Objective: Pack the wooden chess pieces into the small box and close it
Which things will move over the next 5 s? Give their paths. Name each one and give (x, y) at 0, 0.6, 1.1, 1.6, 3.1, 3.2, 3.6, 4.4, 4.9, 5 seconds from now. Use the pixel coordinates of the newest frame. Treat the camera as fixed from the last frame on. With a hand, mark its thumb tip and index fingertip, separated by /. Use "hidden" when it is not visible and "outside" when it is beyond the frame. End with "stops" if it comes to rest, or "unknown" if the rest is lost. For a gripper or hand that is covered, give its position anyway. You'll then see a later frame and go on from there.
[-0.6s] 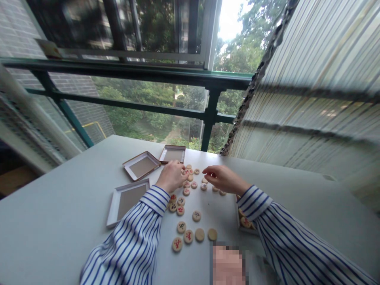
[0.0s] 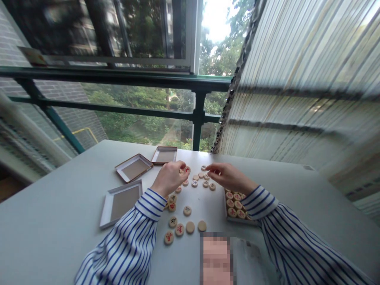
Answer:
round wooden chess piece: (185, 170) (208, 174) (230, 175) (238, 179) (240, 183) (240, 183) (239, 182) (248, 186) stops
left hand: (189, 171)/(187, 169) (213, 177)/(210, 173) (233, 179)/(230, 174) (241, 184)/(237, 180) (238, 181)/(236, 183) (238, 181)/(236, 182) (237, 180)/(237, 182) (229, 183)/(227, 181) stops
right hand: (209, 173)/(204, 172) (232, 179)/(226, 175) (245, 180)/(237, 176) (244, 180)/(237, 180) (243, 183)/(237, 183) (243, 183)/(236, 182) (242, 186)/(235, 184) (247, 190)/(245, 190) stops

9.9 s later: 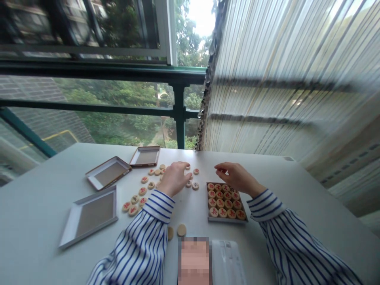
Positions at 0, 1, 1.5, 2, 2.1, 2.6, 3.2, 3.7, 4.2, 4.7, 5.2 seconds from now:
round wooden chess piece: (197, 171) (201, 169) (211, 176) (223, 182) stops
left hand: (191, 173)/(191, 166) (192, 172)/(192, 167) (205, 172)/(207, 170) (221, 178)/(224, 179) (222, 179)/(225, 180) (224, 181)/(226, 182) (224, 179)/(224, 179) stops
right hand: (218, 171)/(214, 169) (199, 173)/(199, 172) (213, 180)/(211, 178) (228, 187)/(224, 182) (228, 188)/(225, 182) (228, 189)/(224, 181) (228, 187)/(225, 180) (229, 189)/(224, 183) (230, 188)/(225, 177) (229, 188)/(223, 181) (229, 185)/(223, 177)

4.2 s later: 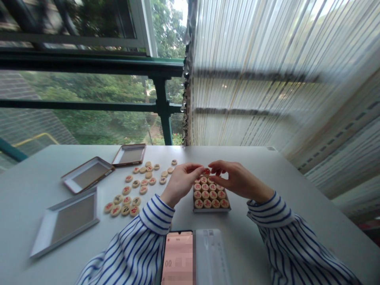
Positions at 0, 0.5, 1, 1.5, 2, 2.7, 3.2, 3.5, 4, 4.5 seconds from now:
round wooden chess piece: (207, 171) (207, 171) (207, 171) (211, 170) (220, 176) (219, 178) stops
left hand: (206, 168)/(207, 170) (206, 168)/(208, 168) (206, 168)/(207, 169) (204, 170)/(204, 168) (198, 176)/(196, 173) (198, 179)/(197, 178) stops
right hand: (212, 178)/(207, 168) (211, 178)/(206, 172) (211, 176)/(205, 168) (214, 175)/(209, 171) (220, 178)/(219, 178) (219, 179)/(219, 180) (220, 180)/(217, 176) (220, 180)/(218, 178) stops

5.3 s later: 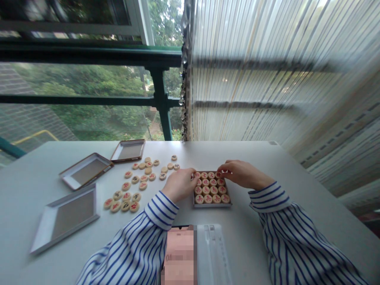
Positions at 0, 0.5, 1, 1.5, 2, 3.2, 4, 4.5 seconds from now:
right hand: (221, 174)/(218, 174) (226, 175)/(222, 174) (227, 182)/(221, 180) (226, 183)/(221, 181) (226, 183)/(223, 181) (227, 190)/(222, 188) stops

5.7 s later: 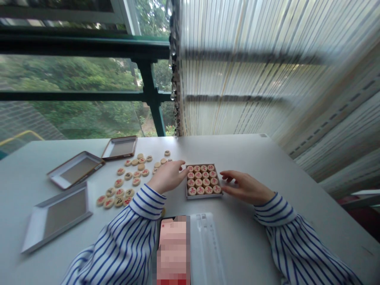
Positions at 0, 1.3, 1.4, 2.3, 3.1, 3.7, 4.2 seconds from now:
left hand: (190, 169)/(186, 164) (188, 196)/(187, 189) (188, 196)/(186, 188) (188, 192)/(186, 186) (174, 186)/(173, 176) (137, 171)/(138, 163) (106, 152)/(107, 149)
right hand: (223, 188)/(219, 175) (219, 195)/(216, 188) (219, 195)/(216, 187) (217, 193)/(215, 184) (222, 178)/(220, 173) (202, 161)/(200, 163) (170, 149)/(173, 152)

